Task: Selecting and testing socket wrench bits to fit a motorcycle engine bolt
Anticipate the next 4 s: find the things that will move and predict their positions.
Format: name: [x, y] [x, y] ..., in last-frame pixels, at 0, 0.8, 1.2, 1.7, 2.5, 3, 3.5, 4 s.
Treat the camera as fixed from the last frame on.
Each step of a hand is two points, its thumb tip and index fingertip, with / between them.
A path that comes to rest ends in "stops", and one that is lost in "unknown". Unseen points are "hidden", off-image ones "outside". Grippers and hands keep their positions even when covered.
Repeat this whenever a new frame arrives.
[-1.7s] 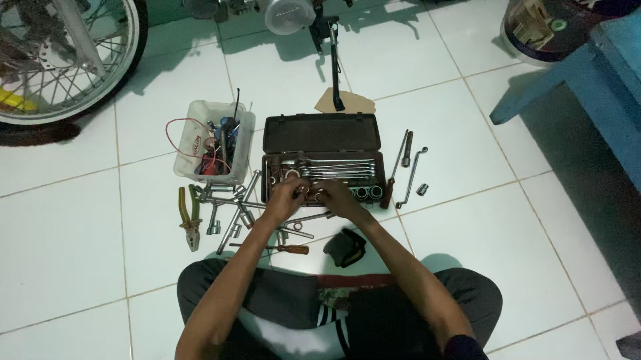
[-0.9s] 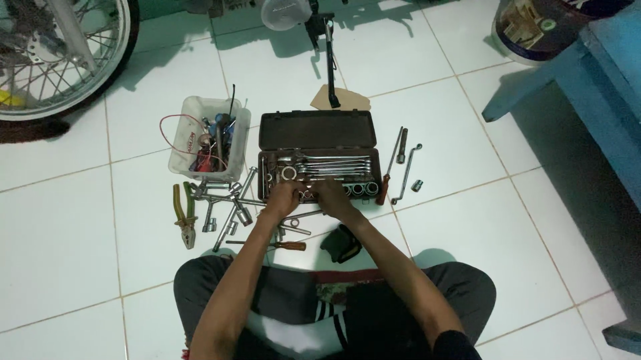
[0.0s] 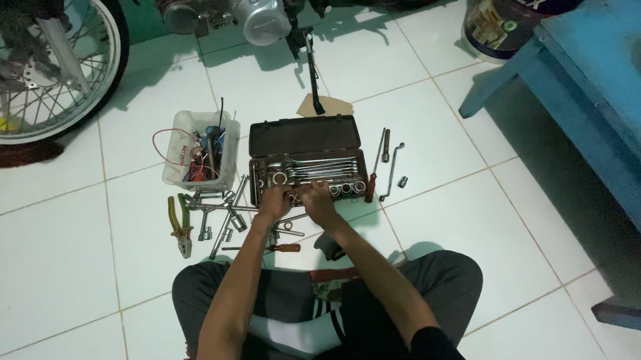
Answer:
dark grey cloth with yellow trim: [330, 246] [330, 246] [328, 246] [324, 246] [321, 247] [323, 243] [338, 233] [338, 233]
left hand: [288, 195]/[297, 191] [284, 221]/[284, 215] [311, 250]/[310, 241] [311, 254]/[309, 239] [264, 239]/[260, 237] [273, 246]/[268, 240] [242, 226]/[244, 225] [229, 243]/[228, 235]
right hand: [303, 196]/[297, 194] [332, 211]/[330, 210] [326, 236]/[333, 223] [327, 228]/[325, 222] [325, 234]/[323, 227] [331, 232]/[334, 222] [295, 233]/[295, 225] [244, 239]/[237, 232]

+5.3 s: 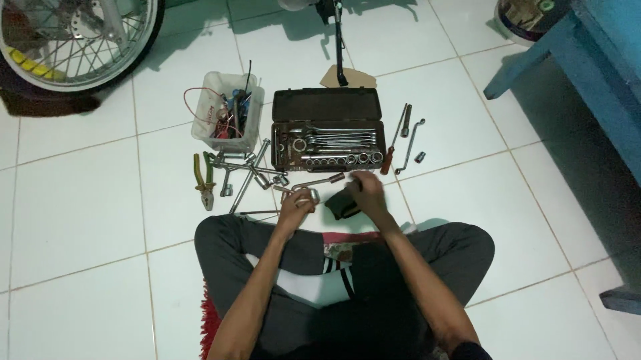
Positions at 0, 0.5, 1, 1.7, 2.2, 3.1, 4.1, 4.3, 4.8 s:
dark grey cloth with yellow trim: [343, 203] [344, 204] [332, 206] [334, 197] [327, 203] [332, 198] stops
small chrome socket: [306, 202] [328, 209] [314, 204] [318, 199] [313, 197] [320, 198] [322, 201] [319, 201] [316, 195]
left hand: [316, 204]/[314, 191] [334, 213]/[335, 206] [318, 207]/[315, 195] [321, 205]/[317, 193] [315, 204]/[312, 192] [318, 203]/[318, 192] [323, 208]/[325, 194] [317, 205]/[320, 193] [310, 202]/[314, 187]
right hand: [350, 181]/[351, 172] [349, 196]/[350, 189] [327, 223]/[336, 202] [333, 202]/[333, 188] [323, 212]/[325, 197] [333, 204]/[331, 190] stops

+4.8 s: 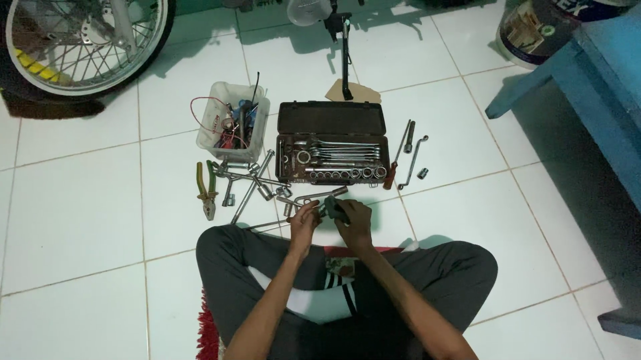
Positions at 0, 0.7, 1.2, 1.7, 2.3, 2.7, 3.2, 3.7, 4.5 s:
dark grey cloth with yellow trim: [335, 209] [329, 213] [329, 214] [331, 212] [336, 208] [336, 209] [342, 198] [344, 188] [338, 194]
small chrome socket: [319, 208] [316, 208] [314, 207] [317, 206] [322, 207] [322, 207] [326, 200] [324, 187] [320, 187]
left hand: [313, 215]/[317, 200] [318, 217]/[314, 201] [312, 217]/[310, 201] [318, 215]/[314, 199] [320, 216]/[319, 200] [320, 218]/[319, 201] [330, 209]/[323, 194] [324, 192]/[319, 173] [323, 192]/[316, 178]
right hand: [337, 214]/[335, 203] [331, 219]/[327, 206] [329, 221]/[325, 206] [332, 218]/[330, 204] [339, 214]/[336, 200] [337, 215]/[335, 201] [340, 202]/[341, 190] [344, 195]/[345, 176] [342, 200]/[338, 182]

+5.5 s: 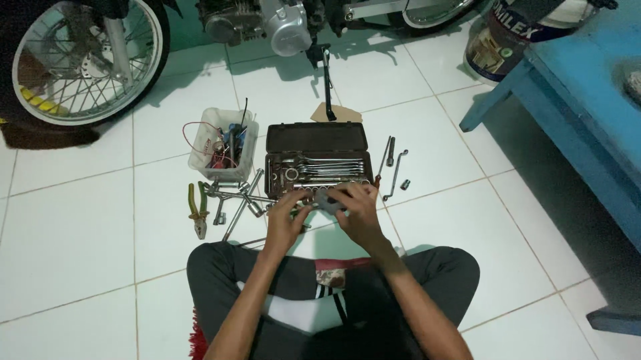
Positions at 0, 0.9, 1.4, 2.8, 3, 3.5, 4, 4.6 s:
small chrome socket: [311, 202] [313, 194] [311, 194] [309, 200] [301, 192] [310, 195] [311, 195] [303, 199]
left hand: [311, 206]/[312, 192] [312, 201]/[305, 186] [310, 199]/[305, 186] [313, 211]/[307, 190] [303, 201]/[297, 185] [311, 205]/[305, 188] [313, 209]/[306, 187] [305, 203]/[298, 181]
right hand: [340, 206]/[327, 195] [326, 196]/[335, 181] [330, 199]/[328, 184] [325, 203]/[324, 186] [316, 206]/[315, 192] [328, 201]/[326, 185] [330, 199]/[326, 182] [325, 208]/[321, 190]

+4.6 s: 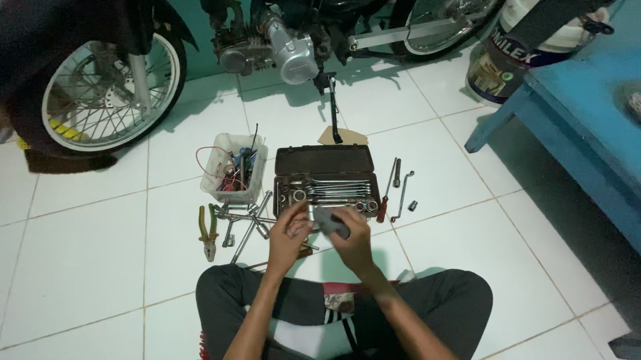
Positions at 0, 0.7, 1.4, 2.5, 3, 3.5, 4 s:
left hand: [313, 224]/[306, 203] [322, 236]/[318, 214] [316, 226]/[310, 207] [320, 229]/[318, 213] [326, 230]/[320, 214] [309, 219]/[306, 204] [321, 225]/[317, 210]

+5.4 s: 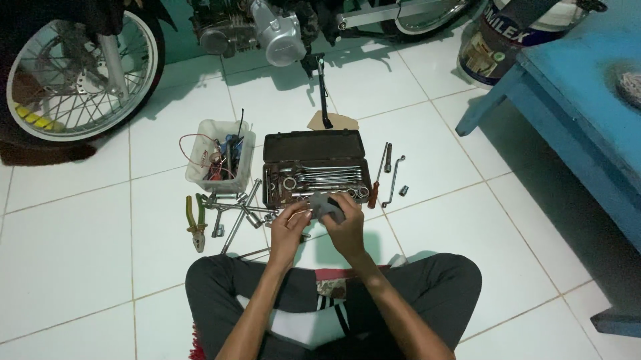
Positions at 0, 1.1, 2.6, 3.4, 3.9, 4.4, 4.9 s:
left hand: [310, 214]/[306, 202] [310, 215]/[308, 203] [311, 211]/[302, 194] [314, 221]/[303, 200] [316, 224]/[307, 202] [306, 213]/[297, 192] [310, 214]/[302, 195]

